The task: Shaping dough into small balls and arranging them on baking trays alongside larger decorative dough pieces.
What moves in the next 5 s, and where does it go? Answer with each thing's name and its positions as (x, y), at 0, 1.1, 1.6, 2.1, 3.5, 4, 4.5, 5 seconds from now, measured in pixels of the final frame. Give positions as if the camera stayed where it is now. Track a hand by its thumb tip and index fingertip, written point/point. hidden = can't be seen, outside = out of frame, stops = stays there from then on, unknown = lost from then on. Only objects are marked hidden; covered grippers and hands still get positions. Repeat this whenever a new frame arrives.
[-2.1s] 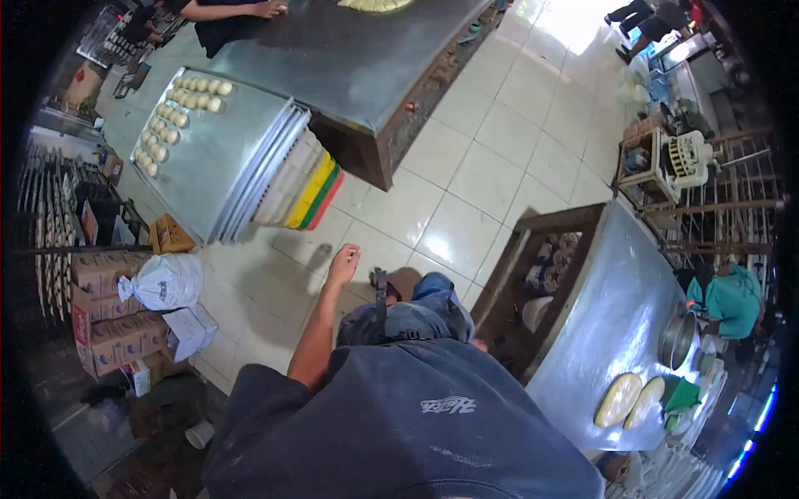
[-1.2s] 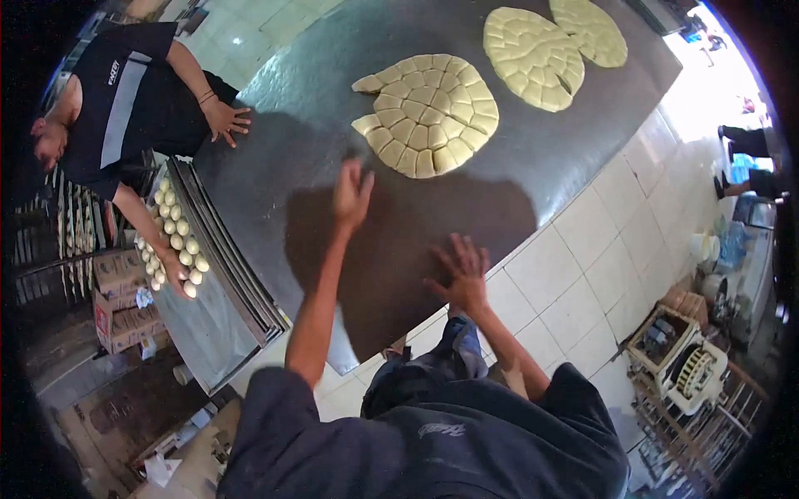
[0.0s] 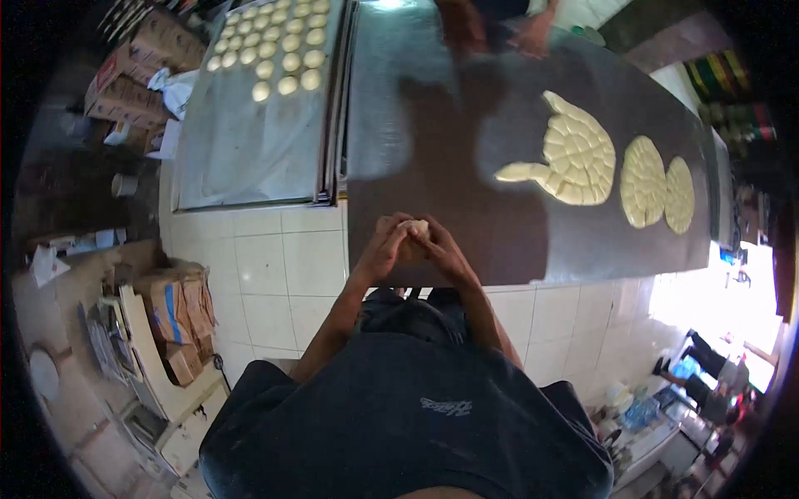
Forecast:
small dough ball: (415, 230) (401, 192) (385, 191) hidden (370, 198) (296, 188) stops
small dough ball: hidden hidden (493, 223) hidden (446, 205) (298, 154) stops
small dough ball: hidden hidden hidden hidden hidden hidden (516, 179) (409, 190)
left hand: (409, 231)/(408, 221) (413, 190)/(395, 188) (404, 204)/(392, 204) (394, 203)/(380, 205) (379, 214)/(360, 203) (322, 200)/(285, 183) (405, 160)/(395, 147) (421, 186)/(405, 195)
right hand: (414, 232)/(411, 226) (486, 227)/(498, 221) (481, 244)/(486, 230) (489, 228)/(500, 220) (437, 216)/(448, 198) (297, 170)/(301, 141) (521, 218)/(530, 219) (520, 180)/(528, 167)

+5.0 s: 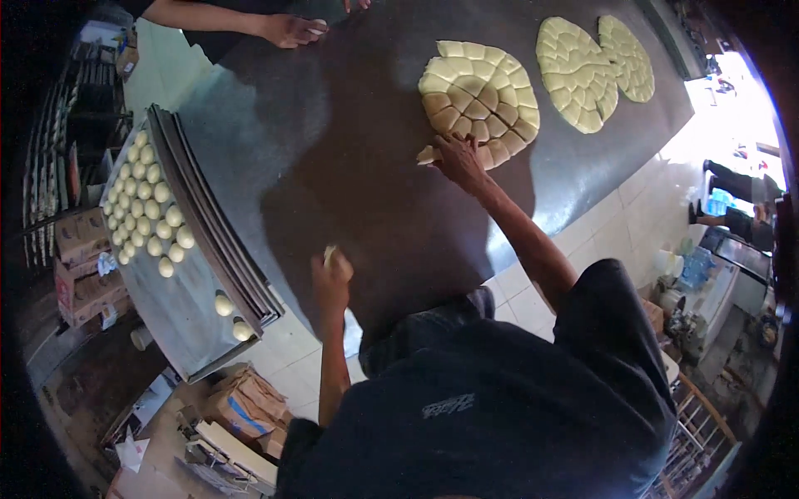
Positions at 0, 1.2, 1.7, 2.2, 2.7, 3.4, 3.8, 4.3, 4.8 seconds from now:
small dough ball: (331, 254) (295, 271) (338, 298) (334, 301) (322, 282) (219, 275) (226, 274) (209, 282) (209, 282)
small dough ball: (428, 155) (443, 214) (435, 254) (439, 258) (397, 261) (198, 261) stops
left hand: (335, 250)/(332, 259) (313, 265)/(309, 273) (333, 281)/(322, 285) (347, 301)/(326, 298) (333, 283)/(309, 277) (238, 283)/(210, 281) (238, 278)/(215, 272) (218, 294)/(208, 301) (463, 179)/(449, 169)
right hand: (433, 163)/(432, 144) (434, 224)/(438, 206) (431, 234)/(438, 227) (431, 264)/(447, 247) (399, 273)/(403, 249) (208, 268)/(198, 246) (255, 249)/(261, 225) (447, 236)/(457, 234) (477, 183)/(493, 187)

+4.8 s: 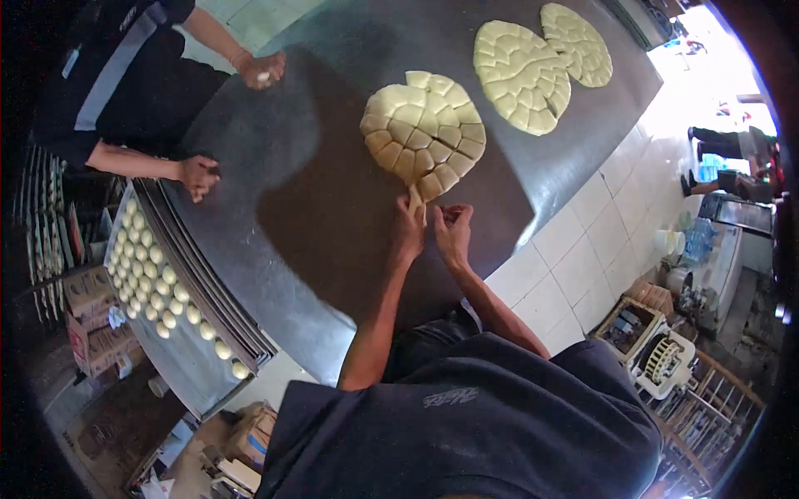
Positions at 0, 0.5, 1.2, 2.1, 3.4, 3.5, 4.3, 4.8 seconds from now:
small dough ball: (415, 202) (323, 337) hidden (301, 333) (310, 336) (295, 344) (233, 377) (230, 380)
small dough ball: hidden (370, 323) hidden hidden (355, 286) (346, 287) (214, 359) (214, 359)
left hand: (422, 208)/(409, 199) (330, 344)/(317, 336) (305, 305)/(299, 313) (307, 315)/(297, 320) (325, 333)/(304, 333) (311, 342)/(289, 344) (250, 369)/(228, 374) (251, 376)/(231, 378)
right hand: (435, 209)/(453, 210) (373, 319)/(375, 310) (388, 251)/(391, 244) (404, 258)/(409, 254) (359, 299)/(357, 275) (349, 300)/(346, 276) (231, 359)/(213, 345) (243, 352)/(222, 338)

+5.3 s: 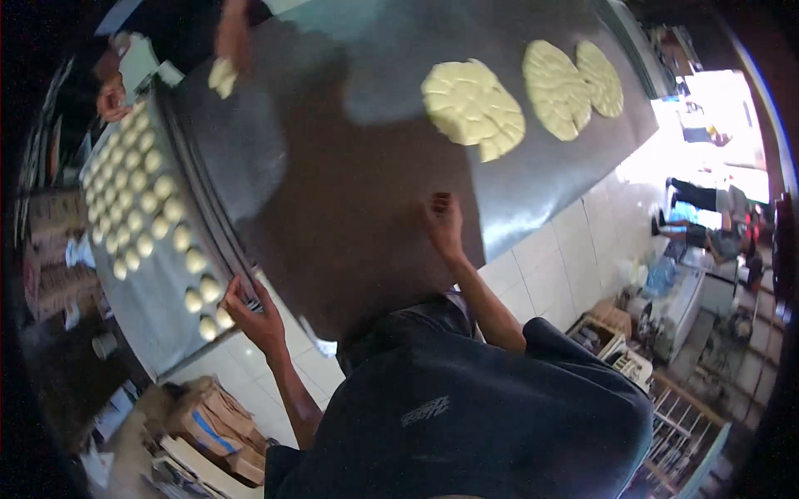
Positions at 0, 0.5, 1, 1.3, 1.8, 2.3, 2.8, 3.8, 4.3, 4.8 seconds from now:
small dough ball: hidden (449, 194) (336, 280) (319, 271) (326, 281) (334, 291) (293, 269) (372, 259) (299, 273) (178, 273)
small dough ball: hidden hidden (448, 190) (448, 201) (447, 217) (447, 234) (458, 222) (420, 235) (386, 239) (212, 253)
left hand: (261, 282)/(241, 277) (441, 186)/(434, 191) (335, 279)/(325, 278) (316, 251)/(302, 259) (321, 246)/(313, 256) (323, 262)/(313, 269) (305, 255)/(298, 266) (385, 268)/(350, 259) (315, 271)/(288, 271) (196, 271)/(169, 271)
right hand: (422, 202)/(436, 195) (449, 203)/(456, 194) (446, 200)/(452, 193) (421, 216)/(434, 205) (435, 200)/(440, 196) (439, 220)/(443, 212) (448, 209)/(455, 202) (422, 248)/(429, 212) (382, 248)/(382, 224) (222, 261)/(212, 234)

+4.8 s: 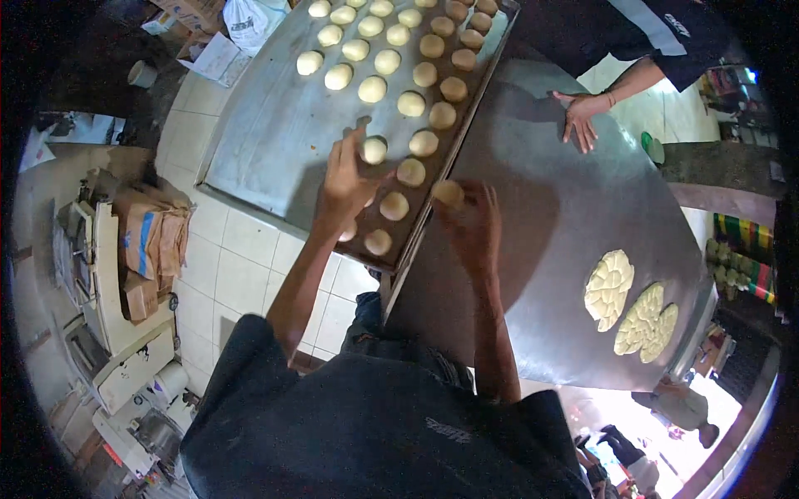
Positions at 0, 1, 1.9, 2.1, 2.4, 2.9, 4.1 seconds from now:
small dough ball: (447, 195) (375, 120) (393, 126) stops
small dough ball: hidden hidden (545, 322) (495, 339) (457, 305) hidden (477, 252)
left hand: (389, 171)/(364, 134) (365, 133)/(361, 111) (542, 328)/(531, 330) (495, 344)/(485, 338) (457, 312)/(452, 290) (477, 266)/(465, 256) (473, 263)/(462, 254)
right hand: (438, 205)/(458, 181) (516, 324)/(519, 324) (538, 337)/(534, 334) (558, 310)/(566, 312) (554, 293)/(555, 297) (510, 313)/(519, 311) (527, 319)/(531, 321)

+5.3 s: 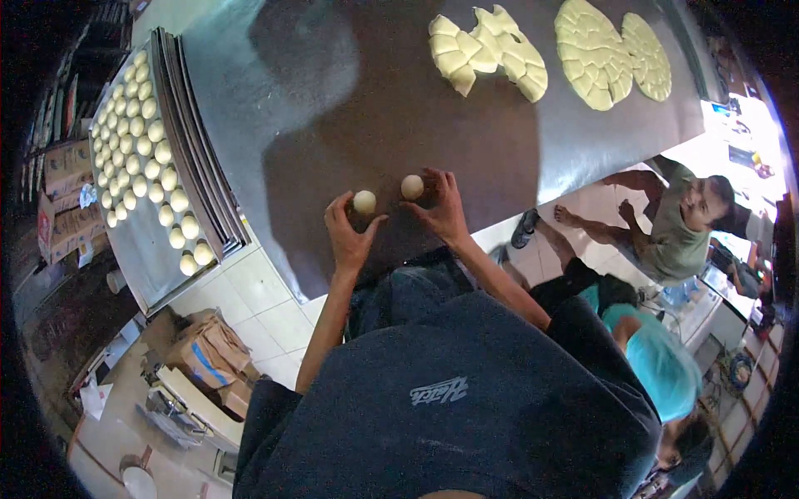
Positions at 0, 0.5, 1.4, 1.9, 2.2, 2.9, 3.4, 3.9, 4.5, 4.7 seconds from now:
small dough ball: (365, 201) (266, 229) (192, 265) (178, 274) stops
small dough ball: (412, 187) (371, 183) (166, 249) stops
small dough ball: hidden hidden hidden (532, 91) (487, 131) (422, 192) (452, 174) (461, 175) (471, 175) hidden
small dough ball: hidden hidden hidden hidden hidden hidden (299, 204) (314, 215) (297, 223) hidden
left hand: (373, 216)/(343, 197) (283, 228)/(258, 222) (204, 267)/(185, 263) (211, 218)/(196, 214) (427, 146)/(414, 140) (332, 216)/(315, 221) (316, 195)/(304, 204) (313, 207)/(306, 214) (305, 205)/(297, 209) (306, 202)/(298, 206)
right hand: (411, 203)/(428, 171) (366, 190)/(376, 167) (213, 219)/(209, 199) (526, 101)/(548, 109) (475, 137)/(486, 135) (429, 177)/(437, 160) (445, 177)/(457, 166) (434, 171)/(440, 158) (468, 156)/(475, 153) (453, 152)/(461, 146)

